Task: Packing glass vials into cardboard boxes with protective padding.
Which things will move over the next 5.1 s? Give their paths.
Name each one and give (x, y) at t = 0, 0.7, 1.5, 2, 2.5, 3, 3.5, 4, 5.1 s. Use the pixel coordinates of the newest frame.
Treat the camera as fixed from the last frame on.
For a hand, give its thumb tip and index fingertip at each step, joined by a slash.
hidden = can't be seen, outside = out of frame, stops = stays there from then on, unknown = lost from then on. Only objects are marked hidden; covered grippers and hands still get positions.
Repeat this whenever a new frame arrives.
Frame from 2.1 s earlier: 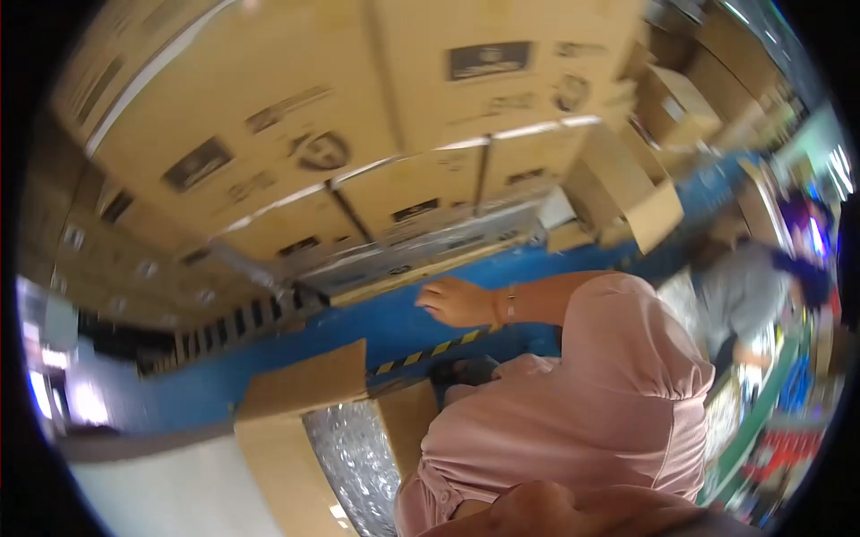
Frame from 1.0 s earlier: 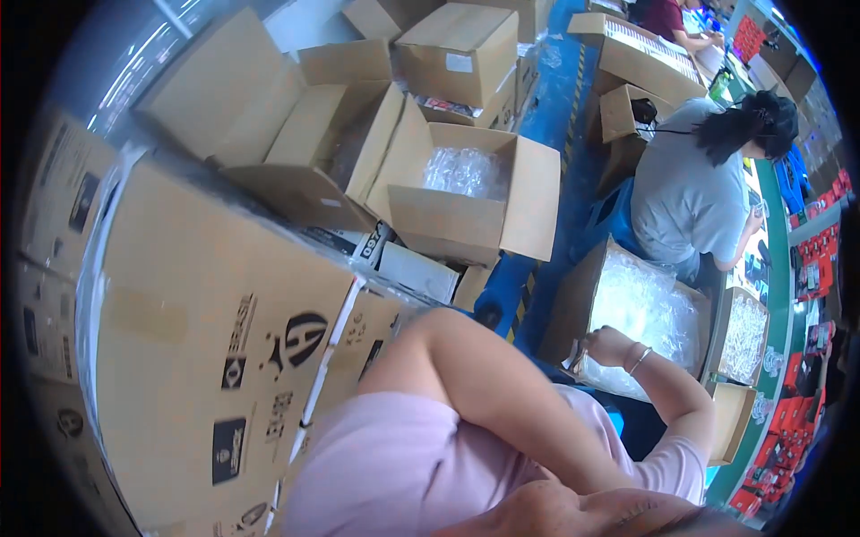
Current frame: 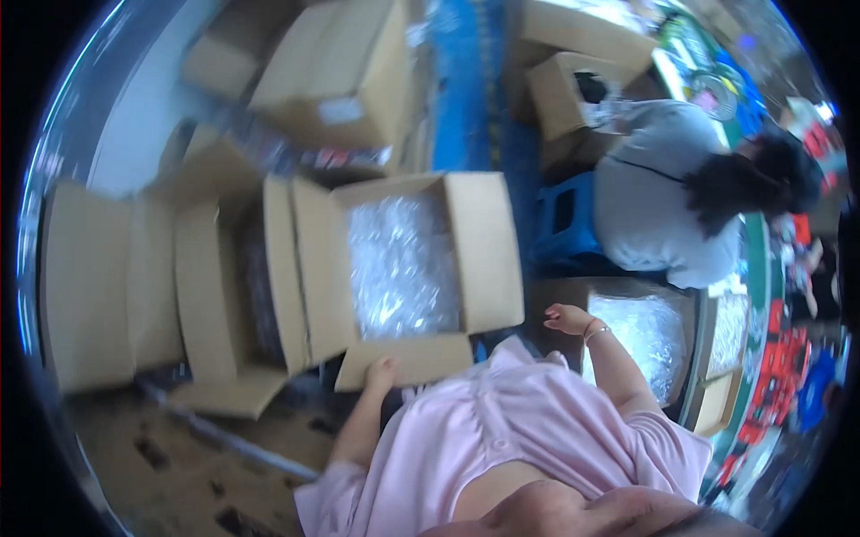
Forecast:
brown cardboard box of clear plastic trays: (400, 266) (390, 276) (401, 273) (395, 276) (407, 259) (461, 226) (460, 93) (327, 1) (295, 57)
left hand: (392, 368)/(387, 366) (328, 364)/(323, 362) (337, 370)/(326, 371) (346, 330)/(337, 340) (333, 309)/(323, 319) (284, 292)/(260, 300) (202, 14)/(177, 35) unknown
right hand: (551, 317)/(549, 310) (533, 280)/(539, 277) (492, 279)/(495, 278) (480, 274)/(493, 278) (494, 236)/(496, 238) (662, 220)/(656, 220) (687, 28)/(672, 12) outside (522, 209)/(526, 206)

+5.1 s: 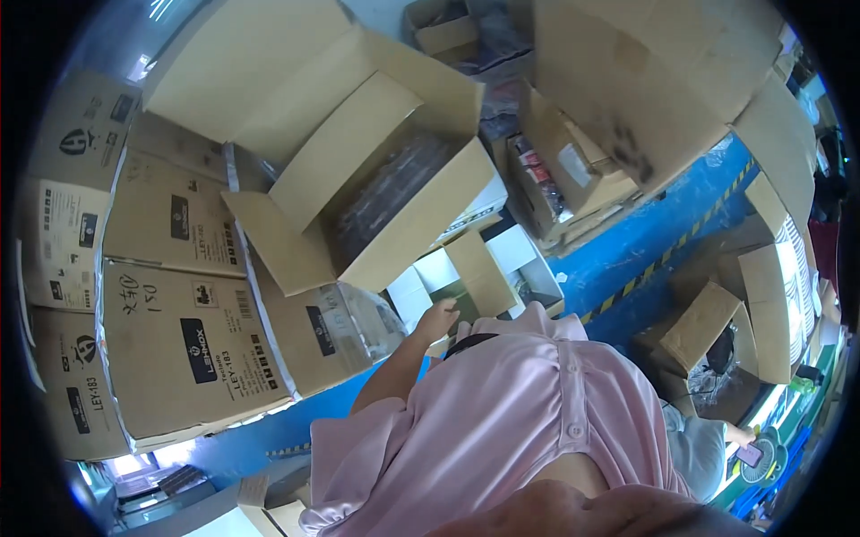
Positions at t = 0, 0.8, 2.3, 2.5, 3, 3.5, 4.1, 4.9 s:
large brown cardboard box of dark plastic trays: (376, 181) (366, 183) (386, 172) (390, 169) (392, 172) (390, 168) (384, 178) (384, 178)
left hand: (457, 316)/(452, 304) (391, 250)/(381, 231) (366, 243)/(363, 238) (359, 232)/(353, 226) (362, 237)/(349, 233) (359, 233)/(346, 230) (395, 320)/(399, 306) (428, 355)/(426, 363)
right hand: (611, 370)/(615, 371) (547, 409)/(551, 408) (526, 419)/(531, 419) (516, 431)/(524, 432) (506, 435)/(513, 430) (502, 440)/(508, 431) (500, 440)/(507, 438) (477, 456)/(478, 454)

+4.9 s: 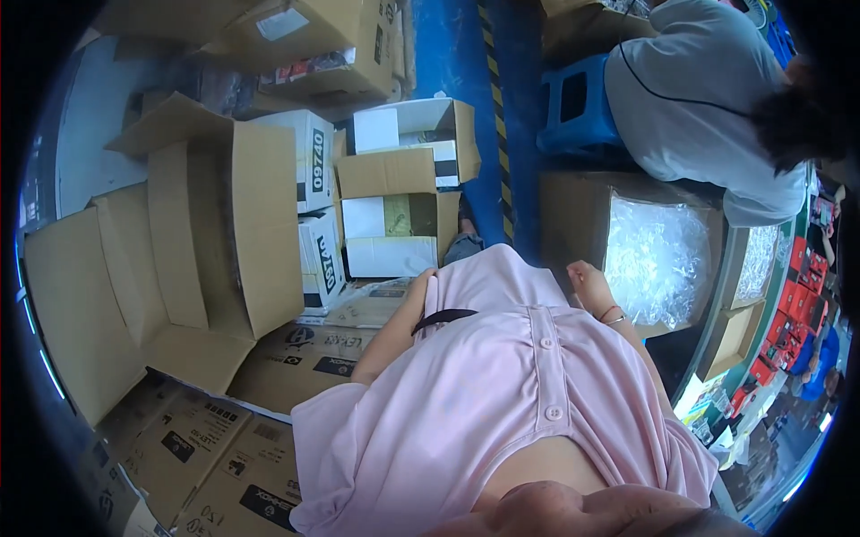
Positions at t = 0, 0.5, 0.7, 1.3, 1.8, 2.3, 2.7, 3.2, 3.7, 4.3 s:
white cardboard box of glass vials: (396, 222) (396, 222) (396, 222) (401, 235) (501, 252) (628, 287) (656, 305) (650, 276) (638, 270) (657, 296)
left hand: (433, 272)/(443, 277) (463, 296)/(458, 297) (468, 295)/(463, 295) (424, 284)/(433, 290) (411, 286)/(434, 282) (485, 177)/(505, 186) (609, 245)/(593, 232) (575, 286)/(569, 265) (584, 245)/(561, 216) (545, 260)/(556, 262)
right hand: (572, 272)/(572, 270) (482, 247)/(490, 243) (440, 222)/(455, 218) (460, 239)/(464, 229) (557, 256)/(559, 261) (663, 387)/(672, 364) (662, 371)/(662, 358) (694, 323)/(692, 313) (683, 314)/(681, 305) (676, 364)/(683, 355)

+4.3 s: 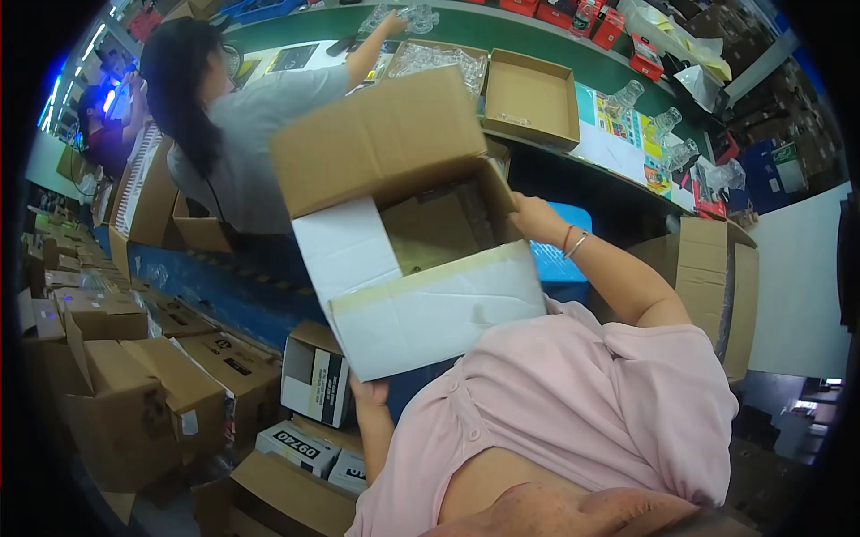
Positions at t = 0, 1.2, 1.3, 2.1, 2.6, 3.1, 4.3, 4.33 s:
white cardboard box of glass vials: (417, 248) (491, 256) (483, 264) (489, 239) stops
clear glass vial: (515, 121) (515, 121) (515, 121) hidden hidden (550, 86) (601, 134) (601, 135)
clear glass vial: hidden hidden hidden hidden hidden (493, 256) (616, 151) (616, 151)
left hand: (356, 358)/(369, 344) (520, 316)/(496, 328) (510, 364)/(480, 383) (514, 338)/(484, 331) (479, 291)/(464, 300) (495, 268)/(482, 266) (624, 168)/(596, 164) (624, 168)/(596, 164)
right hand: (513, 216)/(510, 200) (528, 219)/(520, 206) (530, 220)/(521, 205) (554, 145)/(548, 146) (511, 128)/(512, 128) (569, 85)/(560, 83) (618, 125)/(597, 111) (619, 124)/(596, 113)

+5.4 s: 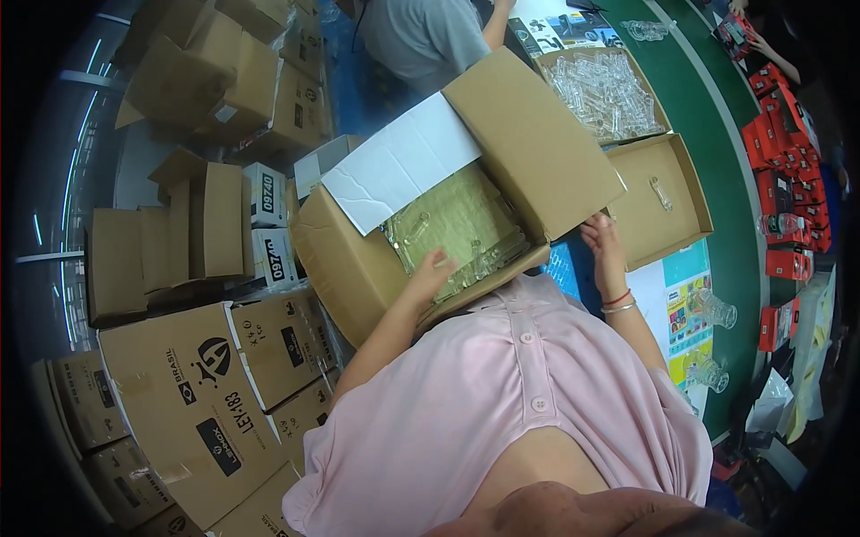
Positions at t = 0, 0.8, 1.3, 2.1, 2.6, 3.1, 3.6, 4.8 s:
white cardboard box of glass vials: (443, 222) (451, 206) (434, 203) stops
bunch of clear glass vials: hidden (415, 178) (415, 178) (415, 178) (416, 179) (419, 164) (565, 36) hidden
left hand: (454, 263)/(445, 251) (357, 158)/(318, 132) (367, 163)/(357, 141) (419, 215)/(410, 185) (423, 205)/(406, 184) (433, 187)/(417, 170) (563, 72)/(548, 36) (398, 202)/(367, 217)
right hand: (606, 219)/(594, 213) (557, 223)/(555, 212) (582, 204)/(635, 181) (451, 171)/(437, 153) (438, 188)/(434, 166) (413, 168)/(422, 158) (557, 47)/(574, 32) (428, 224)/(423, 215)

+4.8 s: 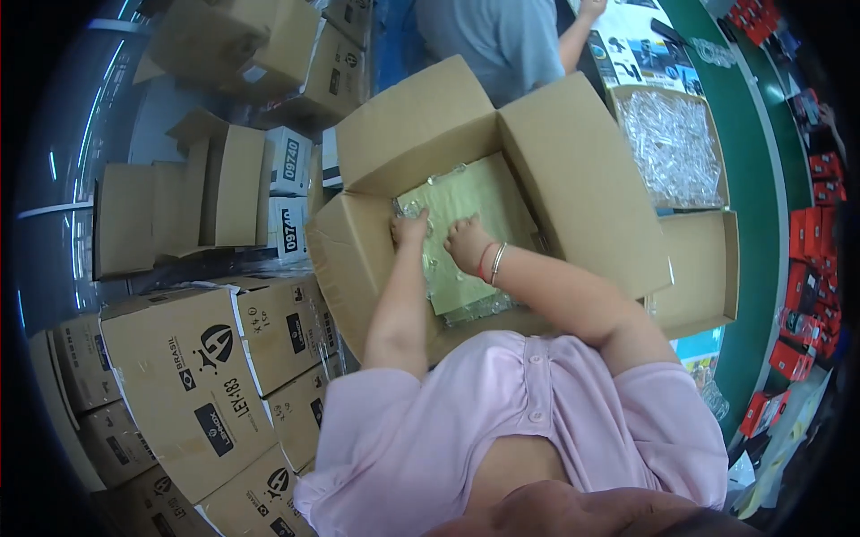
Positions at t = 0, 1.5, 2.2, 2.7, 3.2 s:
bunch of clear glass vials: hidden (444, 270) (444, 268) (639, 117) (679, 135)
left hand: (428, 210)/(393, 217) (433, 247)/(432, 235) (442, 258)/(451, 266) (632, 106)/(611, 87) (672, 145)/(664, 123)
right hand: (458, 253)/(454, 241) (503, 307)/(504, 304) (443, 262)/(463, 257) (643, 129)/(656, 119) (682, 144)/(697, 143)

